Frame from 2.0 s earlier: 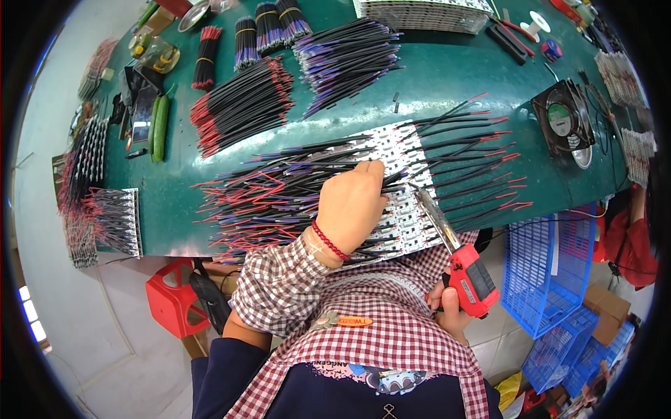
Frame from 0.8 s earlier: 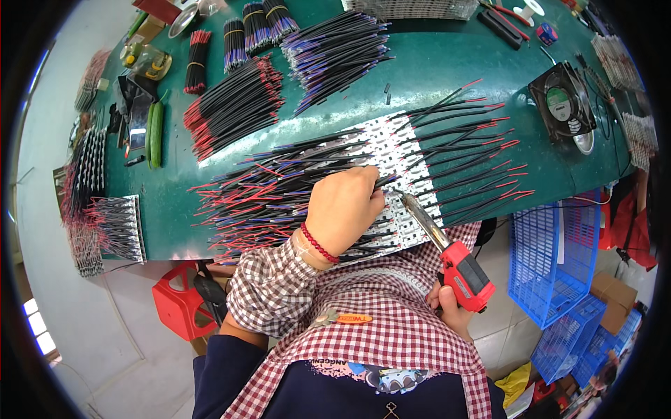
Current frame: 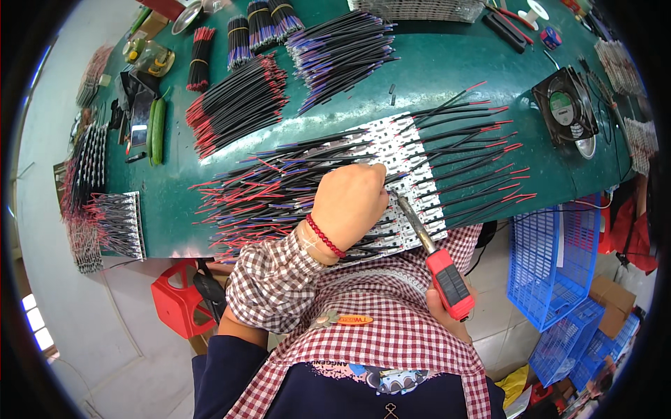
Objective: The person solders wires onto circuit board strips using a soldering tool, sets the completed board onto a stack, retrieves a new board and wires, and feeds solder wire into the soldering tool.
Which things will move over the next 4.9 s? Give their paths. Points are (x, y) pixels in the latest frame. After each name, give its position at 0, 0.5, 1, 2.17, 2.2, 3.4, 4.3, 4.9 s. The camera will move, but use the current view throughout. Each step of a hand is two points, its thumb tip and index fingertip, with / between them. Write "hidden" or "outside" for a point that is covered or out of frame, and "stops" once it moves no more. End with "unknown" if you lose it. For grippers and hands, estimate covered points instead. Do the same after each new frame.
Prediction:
red soldering gun: (445, 274) (448, 277) (458, 273) (453, 274) (453, 274) (465, 264) (479, 267) (460, 236)
white circuit board panel with wires: (395, 184) (395, 184) (395, 184) (395, 184) (395, 184) (395, 184) (397, 185) (379, 185)
small bunch of purple-tipped black wires: (390, 179) (391, 180) (393, 180) (395, 188) (395, 188) (399, 191) (397, 191) hidden
left hand: (378, 191)/(371, 187) (381, 188)/(371, 187) (380, 190)/(371, 188) (383, 197)/(377, 189) (383, 198)/(376, 189) (383, 201)/(376, 191) (383, 200)/(375, 191) (359, 197)/(355, 188)
right hand: (424, 292)/(434, 277) (424, 293)/(435, 276) (432, 291)/(434, 287) (429, 294)/(432, 290) (429, 294)/(432, 290) (441, 290)/(446, 281) (453, 288)/(451, 285) (442, 257)/(430, 259)

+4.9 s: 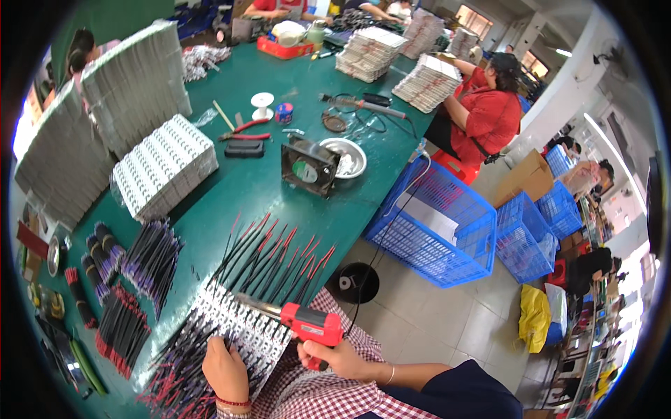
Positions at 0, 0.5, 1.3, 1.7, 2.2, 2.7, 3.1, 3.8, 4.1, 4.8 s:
red soldering gun: (305, 323) (276, 326) (323, 342) (319, 343) (324, 343) (325, 344) (327, 347) (339, 341) (343, 341) (332, 349)
white circuit board panel with wires: (236, 333) (211, 336) stops
small bunch of purple-tipped black wires: hidden hidden (226, 340) (226, 336) (227, 336) (227, 336) (232, 340) (233, 342) (216, 351) (235, 343)
left hand: (232, 349)/(223, 346) (207, 349)/(202, 348) (229, 348)/(218, 348) (228, 346)/(219, 346) (228, 346)/(219, 348) (230, 347)/(220, 348) (234, 352)/(223, 350) (234, 354)/(224, 351) (221, 353)/(213, 345) (234, 352)/(228, 350)
right hand: (304, 345)/(302, 351) (276, 347)/(268, 340) (324, 367)/(319, 355) (321, 368)/(326, 369) (326, 373)/(322, 365) (327, 370)/(325, 371) (328, 374)/(328, 370) (335, 367)/(326, 351) (339, 367)/(331, 350) (333, 373)/(333, 374)

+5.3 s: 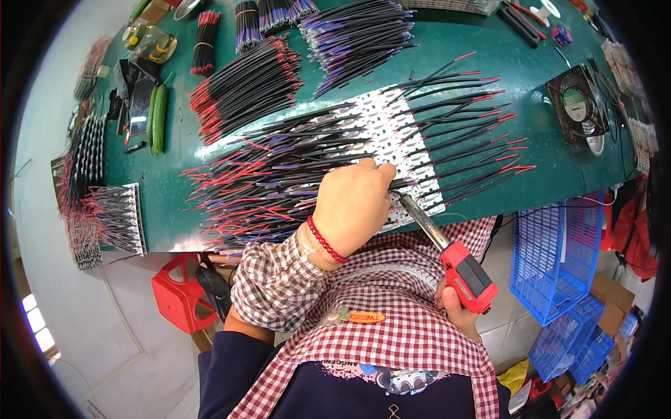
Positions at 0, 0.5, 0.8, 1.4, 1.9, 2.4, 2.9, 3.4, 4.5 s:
red soldering gun: (462, 268) (468, 274) (463, 273) (470, 276) (480, 283) (477, 285) (467, 282) stops
small bunch of purple-tipped black wires: (397, 184) (392, 187) (398, 193) (399, 195) (389, 189) (387, 199) (393, 194) stops
left hand: (381, 192)/(378, 185) (380, 196)/(374, 186) (386, 199)/(380, 188) (382, 202)/(376, 192) (382, 197)/(380, 187) (383, 206)/(371, 203) (385, 202)/(374, 197) stops
right hand: (440, 290)/(439, 291) (445, 293)/(442, 294) (439, 295)/(439, 293) (448, 297)/(447, 281) (458, 302)/(457, 281) (455, 306)/(455, 282) (444, 301)/(441, 302) stops

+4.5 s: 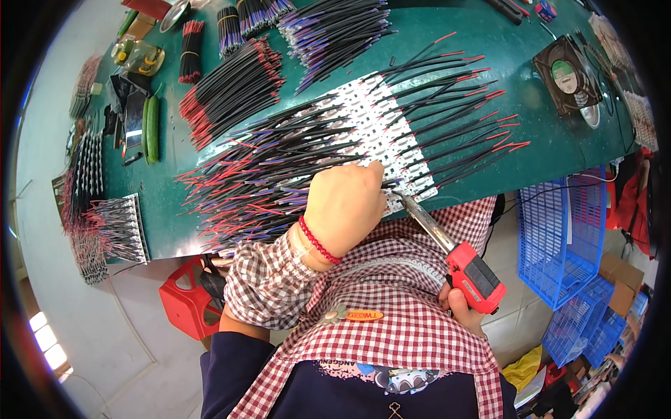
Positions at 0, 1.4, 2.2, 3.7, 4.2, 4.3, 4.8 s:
small bunch of purple-tipped black wires: (388, 184) (397, 189) (396, 188) (394, 202) stops
left hand: (377, 190)/(365, 187) (377, 192)/(373, 188) (380, 193)/(372, 190) (385, 200)/(373, 200) stops

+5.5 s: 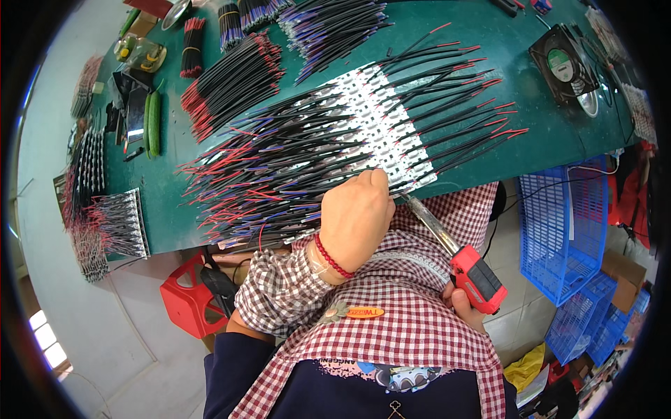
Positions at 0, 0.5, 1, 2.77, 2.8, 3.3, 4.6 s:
red soldering gun: (473, 272) (512, 267) (571, 248) (433, 125) (437, 128) (588, 187) (586, 170)
white circuit board panel with wires: (372, 133) (372, 133) (362, 128) (347, 138) (346, 137) (363, 131) (363, 135)
left hand: (387, 196)/(375, 193) (329, 178)/(321, 180) (429, 170)/(416, 114) (274, 169)/(275, 167) (260, 172)/(259, 170) (414, 120)/(412, 113) (391, 81)/(384, 71)
right hand: (448, 291)/(447, 289) (492, 283)/(487, 260) (557, 257)/(548, 231) (446, 150)/(417, 129) (437, 149)/(411, 128) (573, 187)/(568, 163) (569, 172)/(564, 146)

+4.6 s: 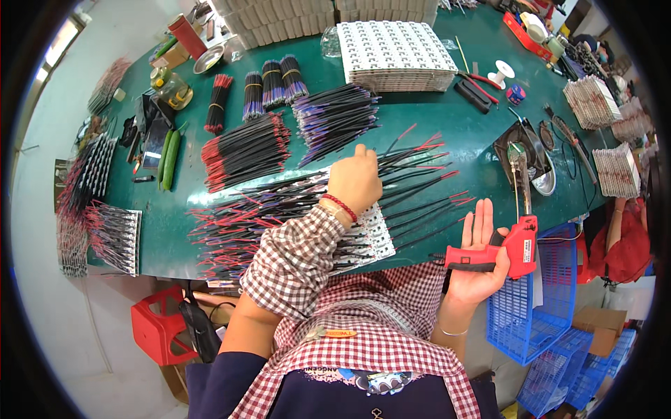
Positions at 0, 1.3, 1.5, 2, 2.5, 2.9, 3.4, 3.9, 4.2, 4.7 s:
red soldering gun: (521, 243) (429, 218) (426, 224) (474, 226) (494, 240) (490, 235) (499, 242) stops
white circuit board panel with wires: (344, 215) (338, 222) (338, 229) stops
handful of purple-tipped black wires: (337, 115) (337, 115) (337, 115) (337, 115) (349, 109) (350, 110) (355, 102) (339, 115) (336, 110) (345, 112)
left hand: (372, 174)/(368, 165) (348, 205)/(345, 195) (344, 211)/(342, 197) (364, 124)/(359, 113) (352, 106)/(348, 101) (349, 112)/(346, 109) (359, 107)/(356, 105) (346, 106)/(347, 98) (349, 108)/(348, 98) (353, 119)/(349, 115)
right hand: (505, 247)/(503, 227) (411, 235)/(405, 219) (409, 242)/(403, 225) (457, 243)/(451, 223) (479, 253)/(472, 235) (477, 248)/(470, 231) (485, 255)/(479, 237) stops

